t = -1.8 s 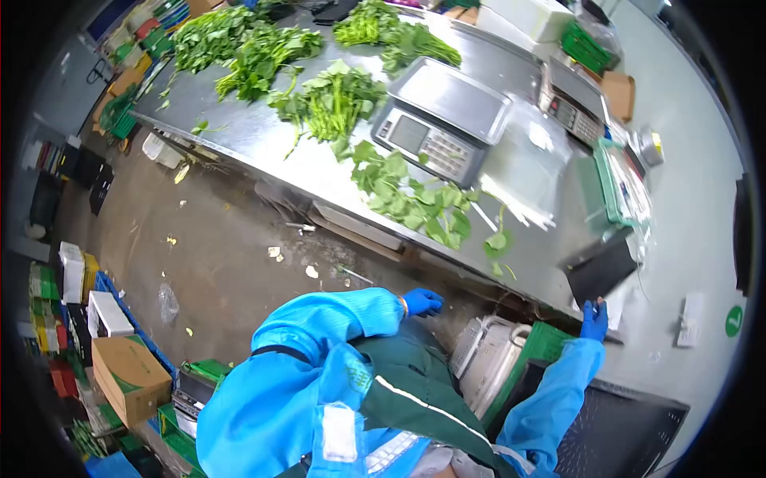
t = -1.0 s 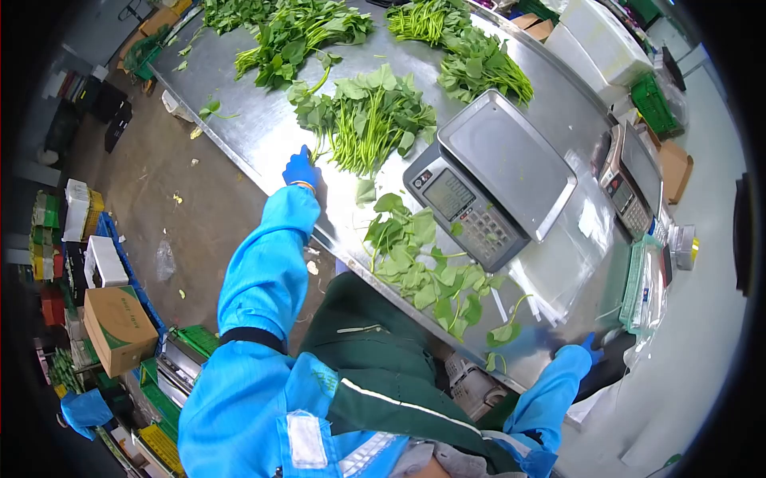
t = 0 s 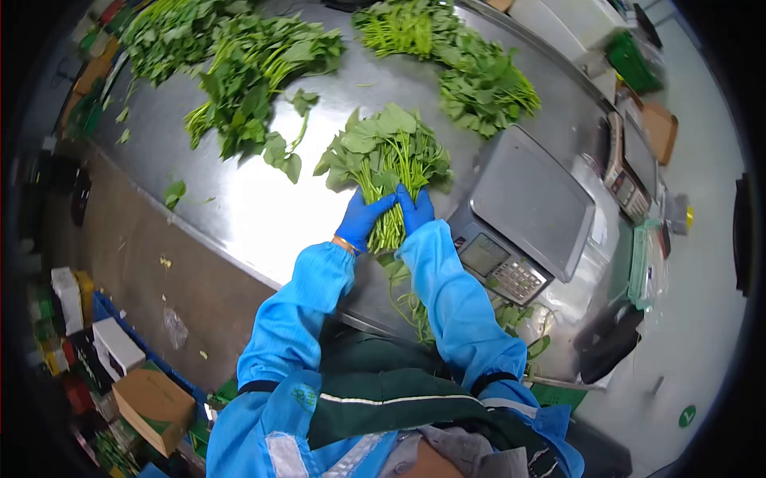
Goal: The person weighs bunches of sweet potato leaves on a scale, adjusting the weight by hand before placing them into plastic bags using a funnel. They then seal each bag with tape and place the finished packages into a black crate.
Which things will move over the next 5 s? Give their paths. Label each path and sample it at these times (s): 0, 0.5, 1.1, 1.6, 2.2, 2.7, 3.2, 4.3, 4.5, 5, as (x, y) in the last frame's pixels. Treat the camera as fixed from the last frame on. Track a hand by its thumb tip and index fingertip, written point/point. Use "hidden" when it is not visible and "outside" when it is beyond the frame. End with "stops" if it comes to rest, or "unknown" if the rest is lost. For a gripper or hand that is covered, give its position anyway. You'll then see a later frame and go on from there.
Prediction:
bunch of sweet potato leaves: (388, 167) (547, 183) (548, 181) stops
bunch of sweet potato leaves: (230, 115) (230, 115) (230, 115) (230, 115) (230, 115) (230, 115) (230, 115) (244, 112) (245, 121) (331, 189)
single sweet potato sprig: (294, 141) (294, 141) (294, 141) (294, 141) (294, 141) (294, 141) (294, 141) (297, 147) (340, 160) hidden
left hand: (394, 200)/(388, 182) (543, 210)/(538, 182) (555, 196)/(553, 182) (574, 191)/(568, 185) (574, 207)/(571, 198) (576, 199)/(568, 194) (584, 237)/(580, 230) (213, 136)/(214, 125) (226, 156)/(223, 149) (322, 239)/(312, 233)
right hand: (399, 188)/(408, 179) (550, 209)/(562, 211) (563, 196)/(568, 195) (567, 204)/(566, 199) (570, 206)/(562, 206) (571, 203)/(562, 204) (568, 204)/(558, 204) (318, 154)/(316, 146) (346, 165)/(344, 165) (329, 238)/(340, 218)

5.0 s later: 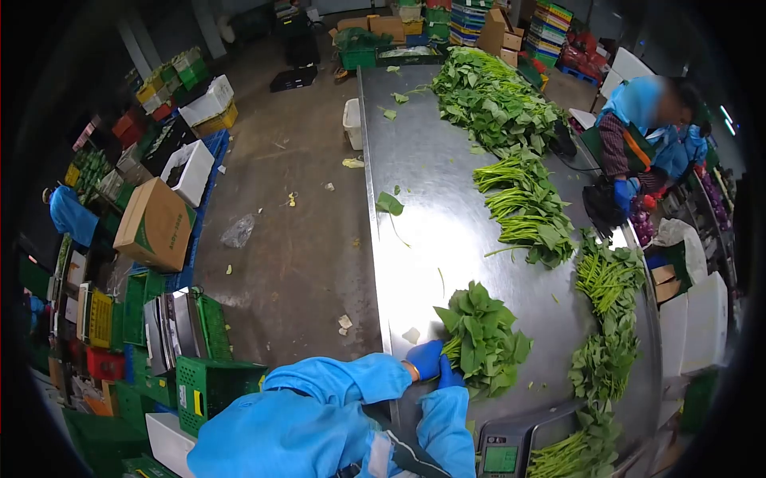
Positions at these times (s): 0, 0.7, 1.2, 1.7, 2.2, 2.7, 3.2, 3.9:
bunch of sweet potato leaves: (577, 447) (577, 447) (577, 447) (577, 447) (577, 447) (577, 447) (586, 463) outside
bunch of sweet potato leaves: (481, 337) (484, 374) (500, 384) (516, 445) outside outside outside (469, 368)
left hand: (448, 358)/(443, 347) (456, 408)/(459, 387) (454, 413)/(468, 393) (509, 399)/(526, 374) (558, 473)/(586, 459) (636, 459)/(661, 430) (563, 474)/(591, 454) (463, 436)/(472, 425)
right hand: (443, 359)/(458, 354) (474, 407)/(461, 394) (473, 417)/(470, 405) (483, 470)/(496, 460) outside outside outside (426, 463)/(463, 451)

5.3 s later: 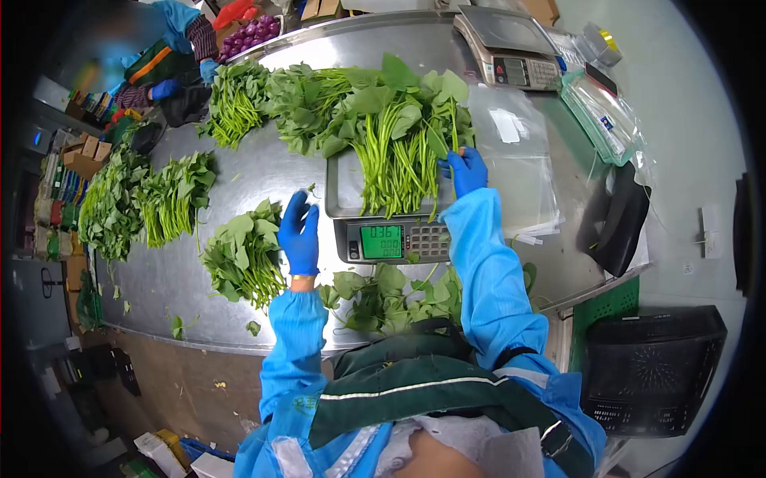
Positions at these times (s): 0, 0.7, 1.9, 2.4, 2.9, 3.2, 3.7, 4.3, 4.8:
bunch of sweet potato leaves: (403, 141) (425, 124) (400, 124) (402, 144) (402, 144) (402, 144) (402, 144) (402, 144) (413, 134)
black flexible funnel sheet: (621, 221) (621, 221) (621, 221) (621, 221) (621, 221) (628, 224) (601, 225) (553, 215) (554, 219)
left hand: (315, 210)/(301, 193) (421, 170)/(393, 129) (418, 169)/(385, 132) (376, 230)/(364, 212) (300, 324)/(304, 315) (344, 367)/(341, 360) (267, 344)/(260, 337) (302, 212)/(296, 199) (406, 153)/(414, 151)
right hand: (446, 155)/(451, 151) (438, 162)/(446, 158) (450, 154)/(450, 151) (385, 237)/(383, 223) (498, 246)/(505, 229) (591, 218)/(617, 217) (592, 238)/(599, 229) (502, 204)/(507, 189) (412, 170)/(415, 152)

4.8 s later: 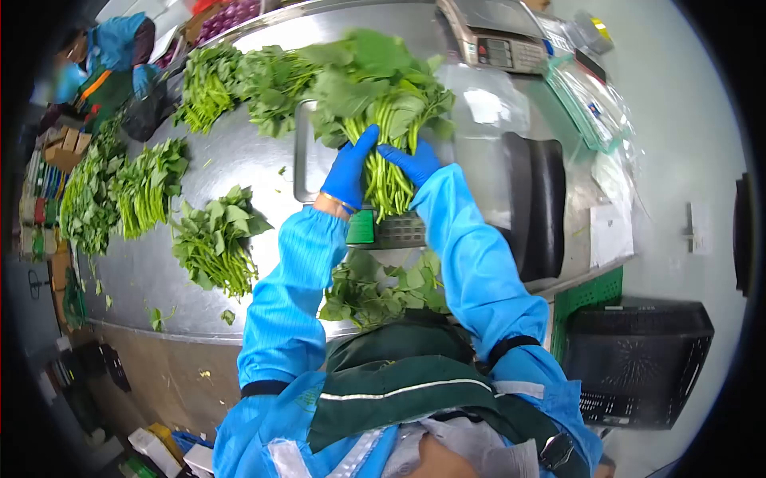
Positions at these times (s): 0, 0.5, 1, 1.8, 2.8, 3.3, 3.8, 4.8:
bunch of sweet potato leaves: (383, 114) (579, 183) (528, 209) (529, 238) (526, 224) (576, 298) (572, 285) (525, 244)
black flexible funnel sheet: (535, 206) (535, 206) (535, 206) (570, 212) (544, 237) (576, 278) (573, 269) (525, 278)
clear plastic bag: hidden hidden (565, 153) (565, 153) (565, 153) (563, 175) (568, 178) (567, 237)
left hand: (374, 133)/(384, 131) (561, 221)/(556, 210) (514, 237)/(503, 221) (529, 252)/(540, 216) (538, 251)/(536, 253) (551, 219)/(548, 211) (550, 199)/(549, 198) (525, 261)/(529, 254)
right hand: (381, 151)/(386, 132) (557, 228)/(583, 209) (558, 247)/(556, 228) (550, 228)/(542, 217) (552, 233)/(553, 206) (559, 309)/(567, 292) (564, 294)/(576, 271) (541, 285)/(539, 283)

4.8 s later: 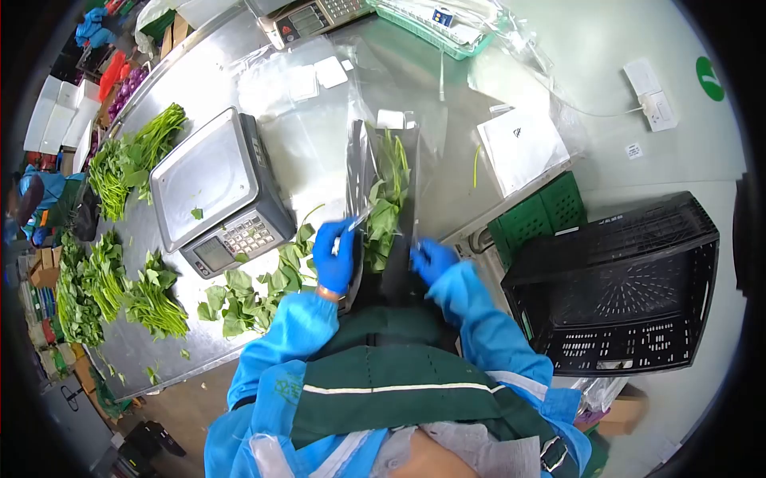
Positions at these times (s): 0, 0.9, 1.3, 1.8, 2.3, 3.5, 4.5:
bunch of sweet potato leaves: (387, 203) (373, 206) (388, 175) (420, 188) (395, 224) (392, 249) (381, 281)
black flexible funnel sheet: (383, 245) (382, 241) (420, 184) (588, 45) (400, 80) stops
clear plastic bag: (384, 185) (363, 232) (356, 220) (407, 187) (398, 250) (405, 280) (387, 309)
left hand: (349, 232)/(350, 223) (333, 257)/(317, 171) (334, 276)/(300, 163) (375, 213)/(372, 183) (378, 328)/(381, 317) (385, 326)/(389, 325) (346, 328)/(350, 321)
right hand: (414, 244)/(414, 242) (468, 229)/(471, 205) (458, 279)/(455, 272) unknown

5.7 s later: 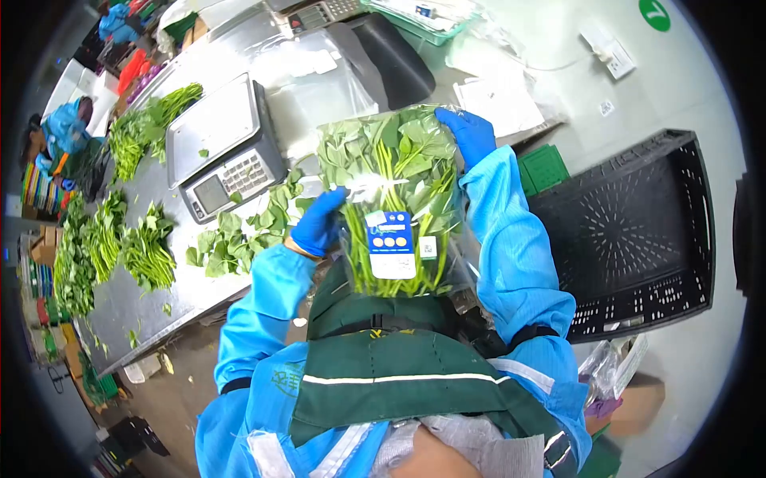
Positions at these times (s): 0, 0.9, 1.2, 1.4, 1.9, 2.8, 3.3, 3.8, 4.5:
bunch of sweet potato leaves: (393, 197) (557, 276) (535, 250) (525, 244) (477, 294) hidden hidden hidden hidden
bunch of sweet potato leaves: (148, 249) (148, 249) (148, 249) (148, 249) (148, 249) (122, 235) (167, 124) (197, 111) (157, 138)
bunch of sweet potato leaves: (110, 217) (110, 217) (110, 217) (110, 217) (110, 217) (110, 217) (110, 217) (110, 224) (161, 230)
clear plastic bag: (393, 206) (557, 275) (536, 251) (525, 244) (477, 294) hidden hidden hidden hidden
left hand: (328, 188)/(344, 176) (500, 314)/(509, 293) (458, 299)/(465, 282) (391, 283)/(391, 267) (207, 300)/(201, 294) (135, 258)/(128, 255) (148, 165)/(137, 155) (118, 240)/(105, 240) (160, 259)/(154, 253)
right hand: (444, 112)/(440, 112) (531, 321)/(565, 307) (531, 284)/(549, 266) (528, 277)/(544, 257) (305, 264)/(296, 249) (129, 254)/(132, 234) (194, 134)/(205, 110) (209, 138)/(225, 113) (165, 255)/(173, 247)

